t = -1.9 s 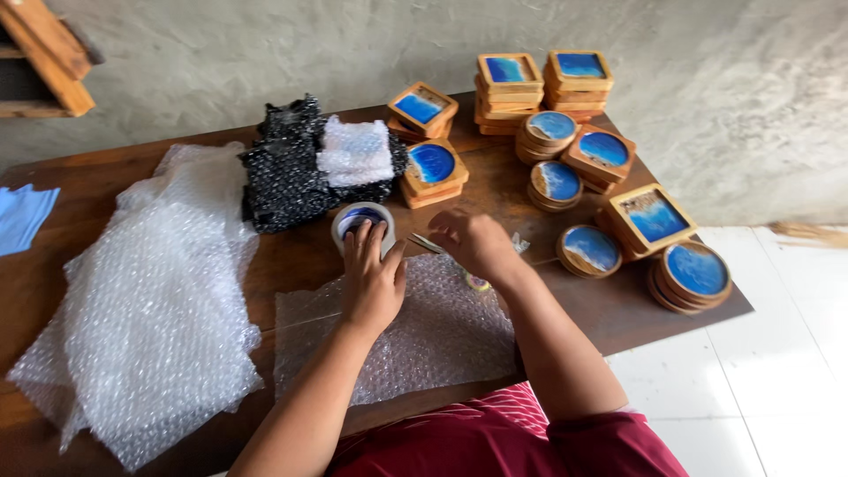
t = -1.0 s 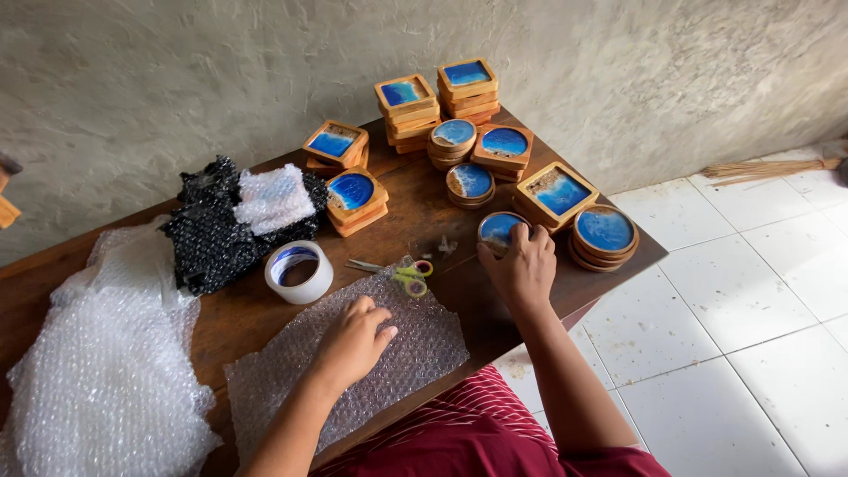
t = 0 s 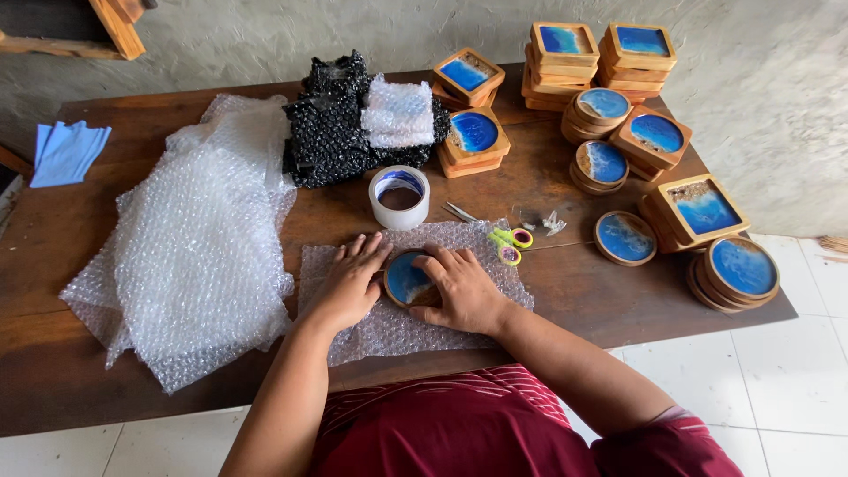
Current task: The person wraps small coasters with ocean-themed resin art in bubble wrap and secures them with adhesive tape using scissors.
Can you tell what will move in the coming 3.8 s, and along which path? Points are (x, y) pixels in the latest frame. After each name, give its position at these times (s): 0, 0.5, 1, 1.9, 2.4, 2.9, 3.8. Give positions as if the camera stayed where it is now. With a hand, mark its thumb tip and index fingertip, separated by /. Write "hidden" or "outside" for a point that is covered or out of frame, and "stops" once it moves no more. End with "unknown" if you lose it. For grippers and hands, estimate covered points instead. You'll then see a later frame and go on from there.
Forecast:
small clear bubble wrap sheet: (411, 291) (411, 291) (411, 291) (411, 291) (411, 291) (411, 290) (380, 297)
scissors with yellow-green handles: (494, 233) (490, 230) (494, 226) (526, 202) stops
left hand: (377, 284)/(390, 246) (392, 286)/(387, 253) (410, 307)/(394, 255) unknown
right hand: (410, 316)/(414, 261) (492, 249)/(487, 224) (514, 249)/(513, 221) (536, 222)/(542, 205) (531, 244)/(532, 242) (487, 272)/(497, 267) (415, 279)/(397, 268)

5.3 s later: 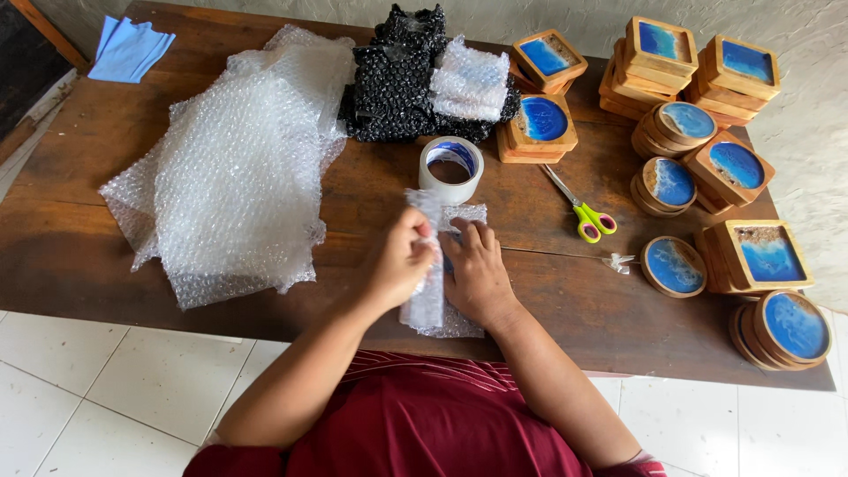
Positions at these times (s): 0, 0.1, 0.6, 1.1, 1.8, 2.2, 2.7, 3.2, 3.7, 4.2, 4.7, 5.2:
small clear bubble wrap sheet: (441, 269) (449, 271) (459, 270) stops
roll of clear adhesive tape: (450, 170) (450, 170) (450, 170) (450, 170) (450, 170) (450, 170) (450, 170) (452, 159) (451, 163) (457, 169) (462, 158) (463, 154)
left hand: (430, 251)/(426, 240) (449, 254)/(445, 237) (459, 255)/(445, 218) (456, 280)/(462, 223) (475, 297)/(481, 258) (476, 299)/(479, 255) (477, 301)/(476, 250) (474, 186)/(469, 170) (467, 191)/(465, 182) (464, 186)/(465, 180) (457, 177)/(454, 171) (457, 178)/(452, 173)
right hand: (437, 269)/(440, 240) (449, 266)/(450, 248) (473, 229)/(467, 199) (484, 223)/(483, 207) (491, 251)/(500, 222) (488, 242)/(490, 248) (485, 242)/(493, 229) (498, 160)/(495, 157) (485, 161)/(481, 147) (491, 158)/(488, 155) (495, 150)/(492, 157) (506, 144)/(497, 151)

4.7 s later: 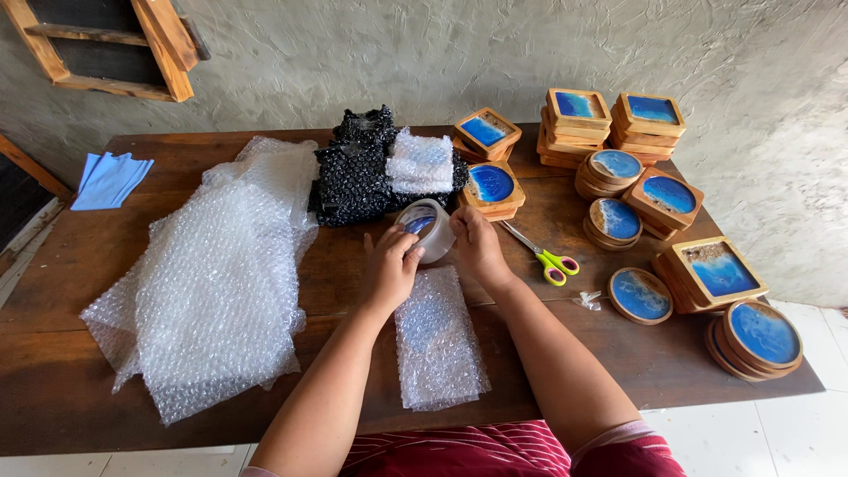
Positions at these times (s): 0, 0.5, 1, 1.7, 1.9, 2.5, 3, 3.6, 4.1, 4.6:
roll of clear adhesive tape: (425, 232) (426, 228) (425, 242) (419, 240) (418, 241) (425, 236) (427, 241) stops
left hand: (425, 250)/(421, 244) (424, 250)/(420, 246) (430, 251)/(432, 231) (425, 244)/(420, 233) (429, 245)/(420, 231) (439, 245)/(424, 226) (428, 235)/(427, 228) stops
right hand: (455, 220)/(454, 226) (464, 213)/(457, 220) (433, 243)/(432, 243) (433, 239)/(436, 238) (433, 235)/(436, 233) (443, 223)/(444, 223) (436, 229)/(437, 225) (447, 225)/(442, 228) (556, 274)/(557, 256) (546, 278)/(548, 259)

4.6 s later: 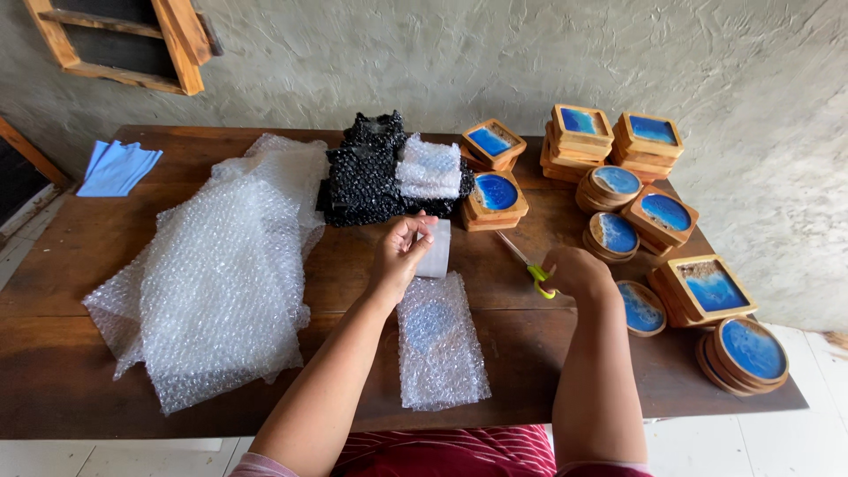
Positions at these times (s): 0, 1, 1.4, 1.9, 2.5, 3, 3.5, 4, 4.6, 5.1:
scissors with yellow-green handles: (533, 269) (491, 241) (485, 240) (484, 241) (485, 243) (484, 241) (486, 242) (513, 263) (508, 270) (508, 270)
left hand: (433, 233)/(428, 234) (433, 232)/(431, 229) (434, 230)/(433, 228) (437, 231)/(435, 230) (438, 232)/(435, 232) (437, 233)/(434, 233) (437, 231)/(434, 231) (428, 221)/(430, 218) (433, 224)/(432, 222) (446, 246)/(430, 219)
right hand: (544, 286)/(547, 269) (513, 263)/(489, 232) (502, 267)/(492, 240) (499, 265)/(490, 236) (501, 262)/(497, 242) (500, 259)/(497, 240) (502, 265)/(495, 238) (528, 279)/(524, 261) (473, 238)/(473, 231) (455, 218)/(453, 222)

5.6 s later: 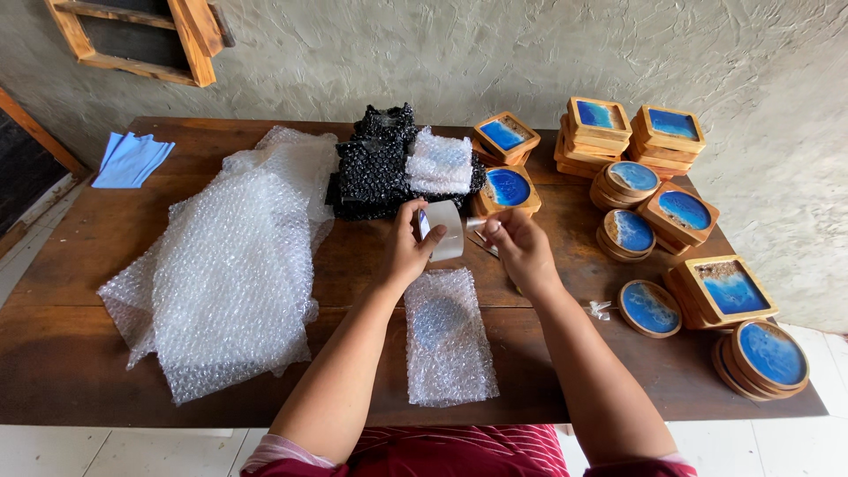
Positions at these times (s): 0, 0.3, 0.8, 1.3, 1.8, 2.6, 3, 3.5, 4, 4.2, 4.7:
small clear bubble wrap sheet: (448, 337) (448, 337) (449, 339) (448, 334) (452, 338) (447, 311) (450, 313) (447, 361) (439, 363) stops
small strip of clear tape: (478, 223) (473, 243) (463, 256) (453, 269) (469, 248) (443, 268) (458, 253) (439, 286) (448, 303) (448, 316) (459, 360)
left hand: (447, 226)/(426, 207) (439, 220)/(417, 193) (437, 353)/(436, 344) (438, 340)/(434, 329) (446, 320)/(447, 298) (426, 283)/(427, 281) (429, 288)/(429, 284) (436, 381)/(434, 372) (407, 333)/(417, 328) (410, 337)/(421, 330) (421, 353)/(432, 337)
right hand: (488, 222)/(486, 222) (475, 247)/(474, 251) (473, 258)/(479, 278) (464, 267)/(461, 285) (472, 252)/(476, 269) (456, 263)/(461, 255) (463, 257)/(458, 255) (443, 284)/(434, 271) (452, 295)/(437, 283) (455, 309)/(443, 289) (470, 355)/(457, 330)

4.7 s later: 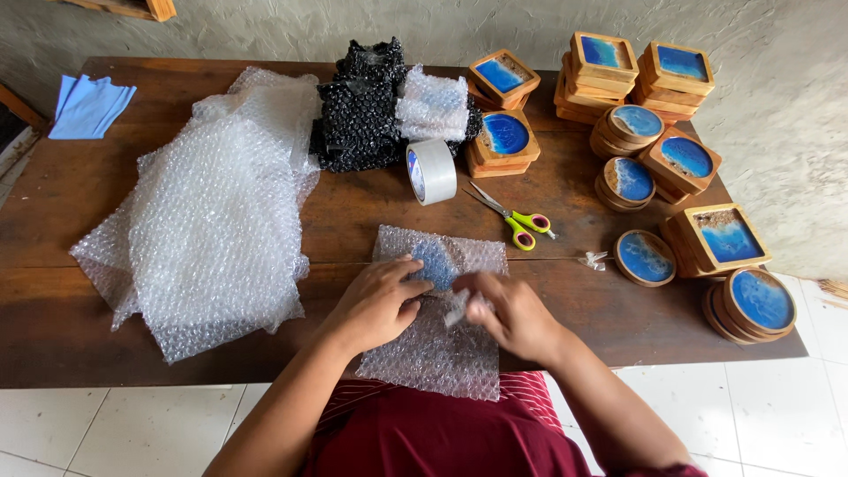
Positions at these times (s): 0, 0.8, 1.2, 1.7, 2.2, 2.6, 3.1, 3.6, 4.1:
small clear bubble wrap sheet: (433, 315) (445, 271) (446, 257) (438, 245) (442, 245) (445, 249) (444, 247) (443, 252) (450, 258)
small strip of clear tape: (456, 311) (566, 221) (528, 197) (453, 291) (445, 263) (478, 203) (438, 259) (455, 234) (458, 221)
left hand: (416, 305)/(427, 290) (404, 252)/(410, 282) (429, 266)/(402, 278) (415, 254)/(412, 225) (417, 252)/(412, 207) (416, 244)/(410, 203) (416, 239)/(404, 204) (414, 243)/(428, 236) (449, 267)/(424, 241)
right hand: (468, 306)/(453, 282) (573, 229)/(510, 224) (538, 201)/(499, 209) (467, 273)/(449, 235) (451, 254)/(440, 229) (482, 199)/(467, 209) (441, 256)/(435, 219) (462, 232)/(458, 204) (466, 215)/(462, 195)

